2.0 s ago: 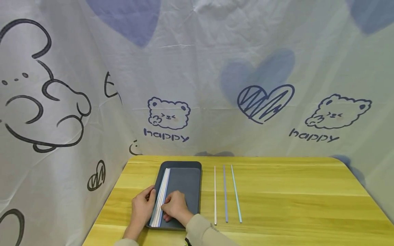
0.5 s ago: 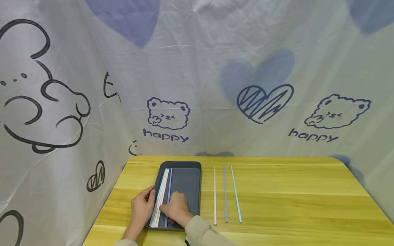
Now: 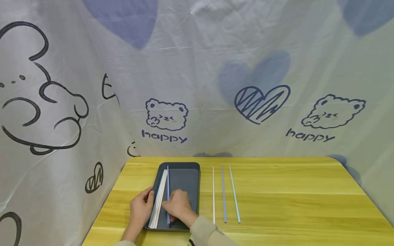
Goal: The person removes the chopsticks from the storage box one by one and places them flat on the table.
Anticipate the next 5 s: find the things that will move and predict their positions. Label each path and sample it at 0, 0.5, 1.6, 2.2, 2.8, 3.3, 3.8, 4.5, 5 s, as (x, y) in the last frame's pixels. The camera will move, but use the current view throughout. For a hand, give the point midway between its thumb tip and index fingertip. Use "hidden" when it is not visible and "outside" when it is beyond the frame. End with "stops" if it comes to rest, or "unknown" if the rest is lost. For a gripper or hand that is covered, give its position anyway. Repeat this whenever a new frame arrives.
purple-blue chopstick: (168, 195) (176, 188) (215, 181) (233, 183) (241, 188) (243, 190) stops
right hand: (168, 201) (176, 193) (212, 186) (230, 189) (239, 193) (240, 195) (241, 196) (236, 189) (216, 185)

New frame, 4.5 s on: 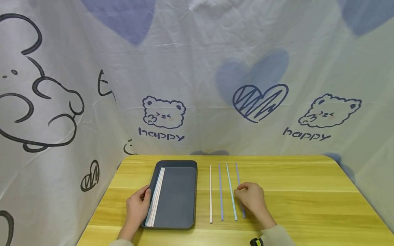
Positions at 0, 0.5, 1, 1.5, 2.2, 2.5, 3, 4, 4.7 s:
right hand: (233, 187) (213, 184) (195, 186) (186, 188) (170, 197) (165, 201) (162, 202) (157, 204) (158, 206)

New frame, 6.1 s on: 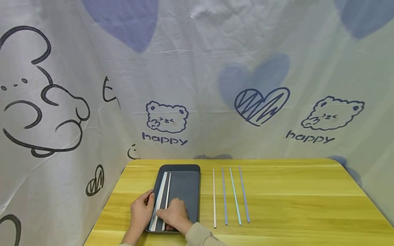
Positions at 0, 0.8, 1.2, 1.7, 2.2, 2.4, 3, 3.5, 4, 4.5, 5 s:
pale pink chopstick: (167, 201) (168, 194) (174, 189) (184, 182) (204, 176) (213, 175) (230, 174) (243, 180) (249, 186) (252, 190) (252, 192)
right hand: (163, 212) (167, 204) (172, 200) (182, 193) (201, 188) (208, 186) (225, 185) (238, 190) (247, 196) (249, 197) (249, 199)

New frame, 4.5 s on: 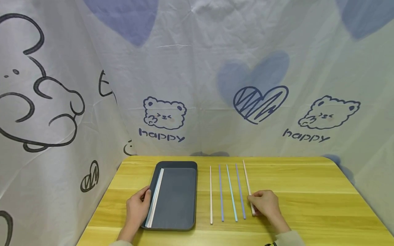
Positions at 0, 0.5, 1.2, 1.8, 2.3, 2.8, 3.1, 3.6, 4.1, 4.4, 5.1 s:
right hand: (246, 194) (246, 197) (247, 199) (241, 191) (214, 188) (189, 192) (178, 198) (167, 204) (162, 208) (160, 209) (158, 206)

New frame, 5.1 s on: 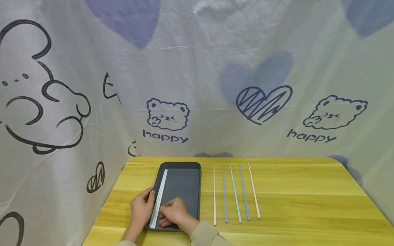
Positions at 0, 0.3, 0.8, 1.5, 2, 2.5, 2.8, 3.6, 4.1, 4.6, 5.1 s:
off-white chopstick: (161, 198) (161, 198) (161, 198) (161, 198) (161, 198) (161, 198) (160, 198) (161, 198) (163, 196) (168, 194) (172, 192)
right hand: (162, 206) (160, 206) (158, 208) (159, 207) (159, 205) (158, 206) (157, 207) (157, 207) (160, 207) (165, 203) (170, 201)

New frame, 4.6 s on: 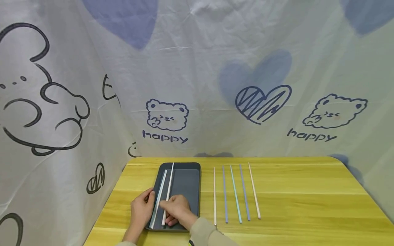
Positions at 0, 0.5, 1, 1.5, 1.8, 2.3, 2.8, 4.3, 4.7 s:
off-white chopstick: (168, 194) (172, 192) (175, 189) (190, 177) (200, 174) (211, 174) (230, 176) (262, 185) (263, 188)
right hand: (165, 204) (170, 201) (174, 198) (188, 185) (197, 183) (208, 184) (226, 184) (259, 191) (261, 193)

